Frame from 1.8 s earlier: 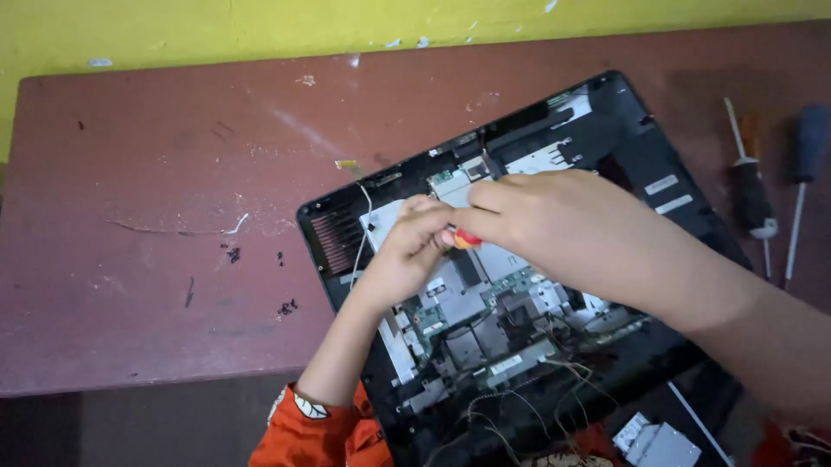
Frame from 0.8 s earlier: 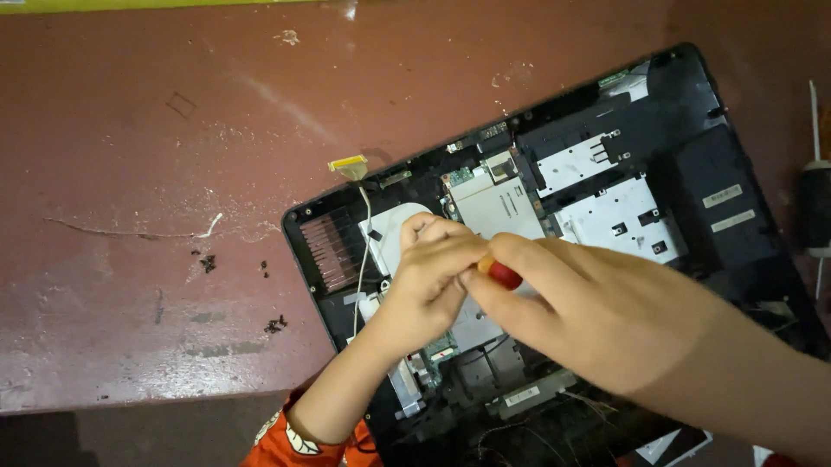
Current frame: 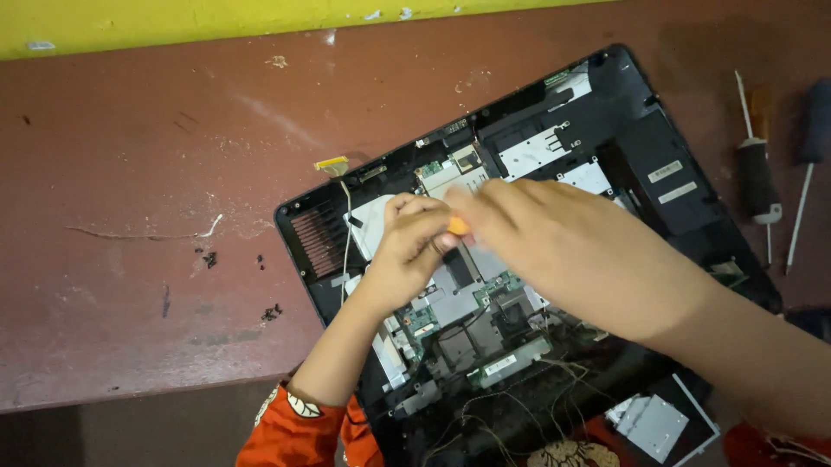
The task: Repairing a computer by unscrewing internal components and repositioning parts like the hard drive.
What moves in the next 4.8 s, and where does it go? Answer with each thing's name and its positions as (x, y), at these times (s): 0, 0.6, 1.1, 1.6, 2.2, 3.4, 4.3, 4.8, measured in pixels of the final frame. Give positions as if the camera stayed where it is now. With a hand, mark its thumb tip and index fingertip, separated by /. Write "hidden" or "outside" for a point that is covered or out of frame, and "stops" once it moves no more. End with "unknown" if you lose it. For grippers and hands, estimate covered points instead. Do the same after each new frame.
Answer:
open black laptop chassis: (519, 266) (519, 266) (505, 261) (491, 277) (501, 275) (393, 233) hidden hidden
orange screwdriver with red cap: (457, 226) (512, 226) (757, 231) (762, 251) (754, 194) hidden (720, 177) (720, 177)
silver optical drive: (654, 427) (654, 427) (654, 427) (654, 427) (654, 427) (654, 427) (671, 363) (792, 351)
left hand: (458, 237)/(472, 238) (363, 263)/(391, 246) (379, 395)/(337, 351) (355, 419)/(340, 380) (359, 439)/(355, 412) (298, 364)/(281, 357) unknown
right hand: (526, 251)/(456, 201) (538, 220)/(549, 215) (769, 270)/(787, 234) (768, 289)/(771, 259) (758, 221)/(762, 193) (773, 338)/(770, 333) (646, 369)/(654, 391) (769, 374)/(742, 356)

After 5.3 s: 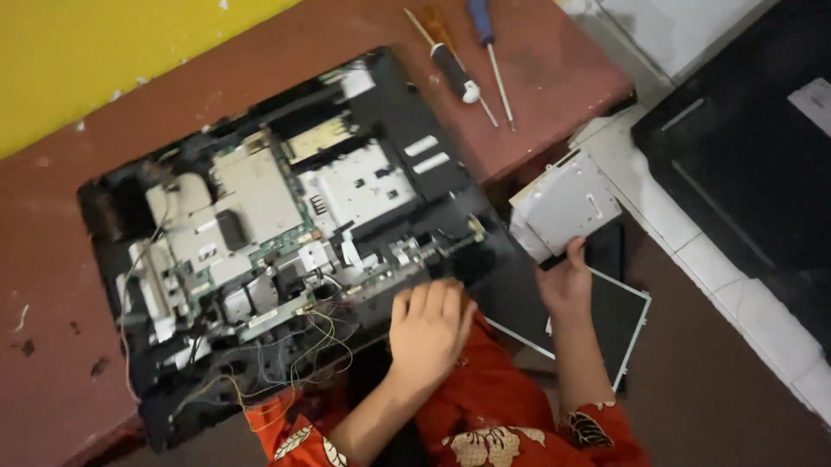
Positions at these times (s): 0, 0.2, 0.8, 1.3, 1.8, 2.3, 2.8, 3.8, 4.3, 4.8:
open black laptop chassis: (286, 240) (291, 247) (326, 222) (328, 230) (337, 225) (317, 241) (319, 238) stops
silver optical drive: (562, 208) (543, 205) (545, 216) (536, 205) (557, 211) (525, 215) (521, 193) (462, 182) (450, 186) (415, 190)
left hand: (472, 300)/(459, 288) (482, 320)/(450, 314) (476, 326)/(456, 342) (457, 331)/(450, 355) (452, 341)/(451, 359) (474, 347)/(453, 352) (540, 317)/(524, 258) (530, 287)/(526, 257) (537, 294)/(539, 255) (537, 300)/(542, 259)
right hand: (582, 239)/(574, 221) (570, 229)/(556, 216) (578, 225)/(586, 212) (551, 224)/(566, 209) (577, 234)/(599, 226) (548, 227)/(559, 210) (550, 199)/(552, 185) (516, 175)/(524, 147) (508, 178)/(514, 152) (498, 183)/(495, 158)

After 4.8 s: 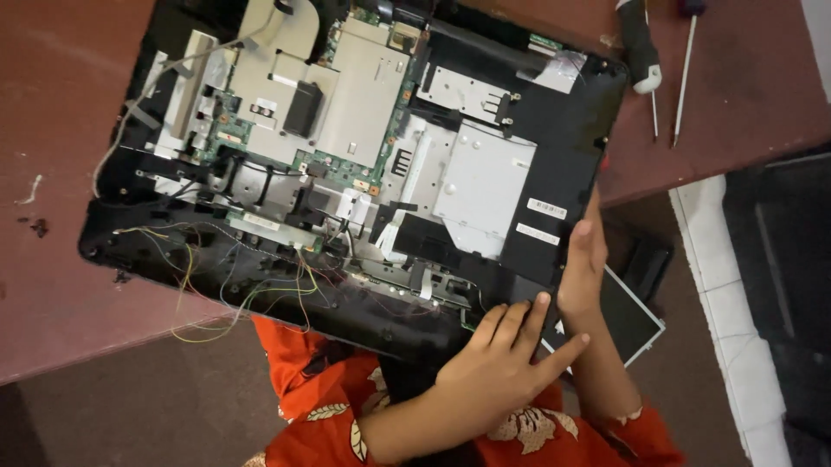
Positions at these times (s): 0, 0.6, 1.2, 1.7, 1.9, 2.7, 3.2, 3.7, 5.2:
orange screwdriver with red cap: (605, 160) (605, 160) (605, 160) (605, 160) (605, 160) (605, 160) (605, 160) (689, 176) (388, 172)
silver optical drive: (500, 195) (477, 189) (458, 180) stops
left hand: (548, 366)/(583, 336) (551, 363)/(582, 335) (436, 232)/(407, 176) (431, 225)/(406, 209) (424, 212)/(402, 205) (437, 250)/(435, 217) (470, 393)/(483, 376) (369, 345)/(350, 341) (118, 190)/(92, 122)
right hand: (590, 227)/(595, 182) (577, 236)/(578, 207) (557, 236)/(572, 208) (552, 235)/(567, 201) (559, 232)/(569, 197) (559, 243)/(563, 199) (584, 228)/(592, 205) (671, 236)/(691, 212) (470, 142)/(447, 145)

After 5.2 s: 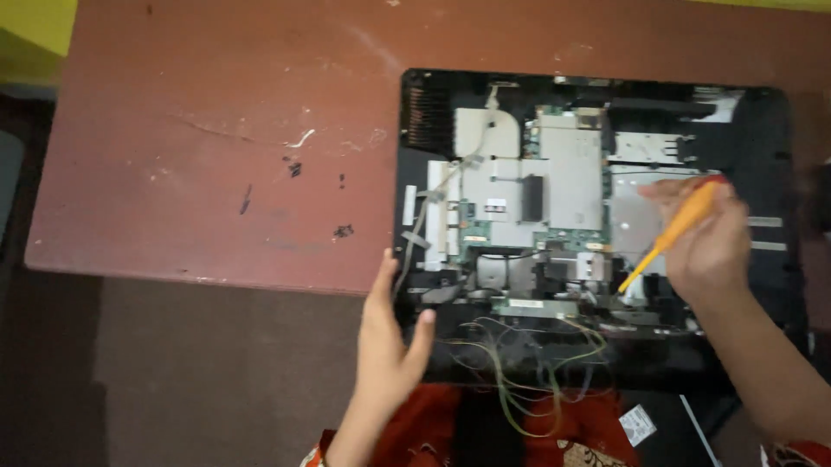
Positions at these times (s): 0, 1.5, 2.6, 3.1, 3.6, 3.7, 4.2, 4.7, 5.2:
orange screwdriver with red cap: (675, 231) (503, 243) (556, 276) (561, 280) (567, 284) (569, 296) (597, 281) (647, 276) (748, 172)
left hand: (427, 312)/(391, 261) (381, 293)/(368, 265) (422, 307)/(421, 313) (425, 305)/(426, 308) (425, 308)/(439, 307) (429, 306)/(441, 304) (472, 322)/(482, 316) (503, 318)/(492, 291) (669, 337)/(660, 276)
right hand: (717, 187)/(684, 194) (563, 235)/(536, 211) (643, 284)/(609, 250) (643, 291)/(613, 258) (644, 298)/(613, 261) (637, 316)/(611, 272) (607, 291)/(621, 264) (666, 274)/(685, 249) (759, 158)/(820, 128)

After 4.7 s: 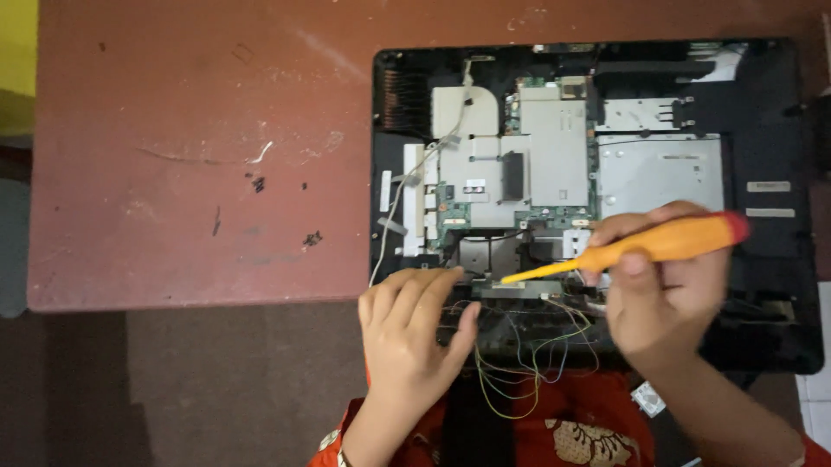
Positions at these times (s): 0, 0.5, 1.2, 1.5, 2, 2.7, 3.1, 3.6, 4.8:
open black laptop chassis: (591, 208) (575, 206) (567, 208) stops
orange screwdriver with red cap: (626, 250) (750, 124) (684, 145) (677, 140) (667, 122) (626, 141) (659, 148) (667, 133) (664, 140)
left hand: (473, 300)/(461, 273) (661, 313)/(652, 249) (644, 246)/(648, 209) (633, 241)/(647, 210) (637, 261)/(646, 219) (625, 258)/(643, 222) (630, 205)/(622, 222) (663, 149)/(671, 129) (646, 155)/(663, 156)
right hand: (635, 248)/(657, 221) (748, 115)/(819, 76) (661, 157)/(716, 108) (648, 151)/(697, 109) (689, 132)/(701, 90) (664, 150)/(639, 136) (661, 148)/(741, 162) (674, 159)/(730, 128) (683, 157)/(678, 100)

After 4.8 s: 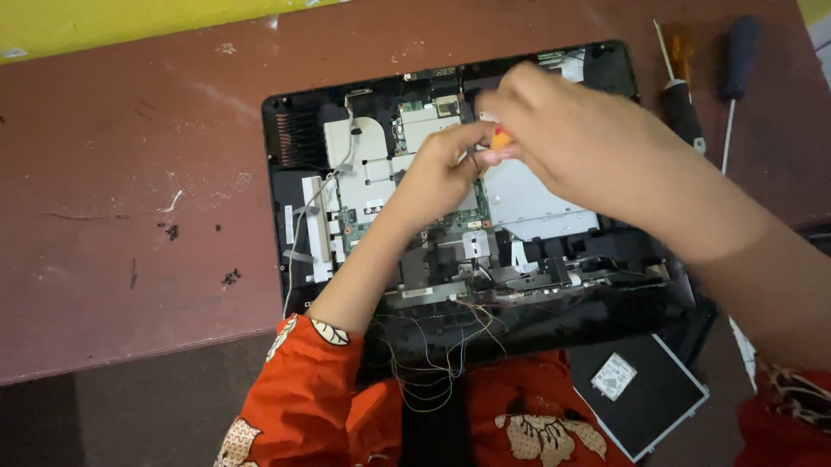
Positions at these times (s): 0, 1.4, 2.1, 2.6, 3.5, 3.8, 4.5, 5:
orange screwdriver with red cap: (500, 141) (492, 144) (495, 147) (491, 150) (509, 144) (490, 140) (480, 141) (485, 146)
left hand: (492, 156)/(504, 155) (483, 150)/(501, 147) (482, 145)/(496, 146) (521, 163)/(503, 131) (510, 153)/(501, 143) (485, 157)/(499, 134) (473, 145)/(479, 152) (479, 153)/(487, 149)
right hand: (516, 154)/(501, 107) (534, 137)/(513, 132) (579, 133)/(520, 135) (487, 129)/(530, 125) (532, 160)/(524, 130) (487, 151)/(515, 137) (509, 128)/(473, 117) (501, 149)/(476, 93)

